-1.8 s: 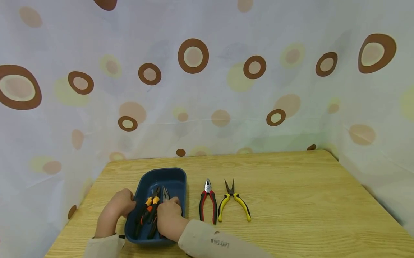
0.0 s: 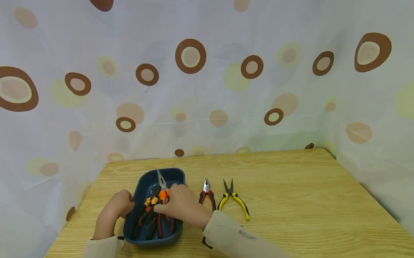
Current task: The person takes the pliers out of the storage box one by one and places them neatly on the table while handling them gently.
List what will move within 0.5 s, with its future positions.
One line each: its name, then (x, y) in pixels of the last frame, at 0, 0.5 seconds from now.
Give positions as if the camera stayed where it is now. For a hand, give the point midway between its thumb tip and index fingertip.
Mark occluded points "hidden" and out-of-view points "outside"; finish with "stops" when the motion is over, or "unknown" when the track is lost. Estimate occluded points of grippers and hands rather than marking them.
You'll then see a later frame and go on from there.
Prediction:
orange and black long-nose pliers: (165, 193) (187, 188)
right hand: (170, 203) (192, 194)

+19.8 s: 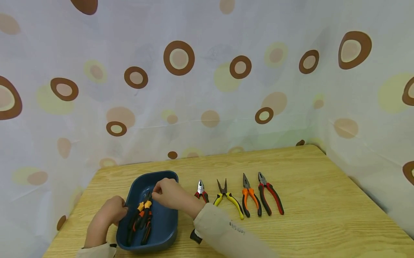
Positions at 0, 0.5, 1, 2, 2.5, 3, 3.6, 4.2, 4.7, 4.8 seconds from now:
right hand: (160, 193) (147, 208) (137, 221) (139, 222) (138, 223) (144, 217) (150, 213) stops

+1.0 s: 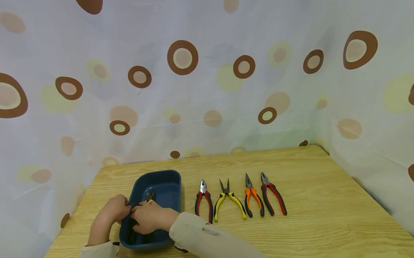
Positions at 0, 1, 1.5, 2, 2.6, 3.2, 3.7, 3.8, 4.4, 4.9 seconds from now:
right hand: (140, 219) (141, 221) (140, 221) (146, 216) (153, 212) (152, 210) (152, 210) (153, 210) (156, 208) (159, 204)

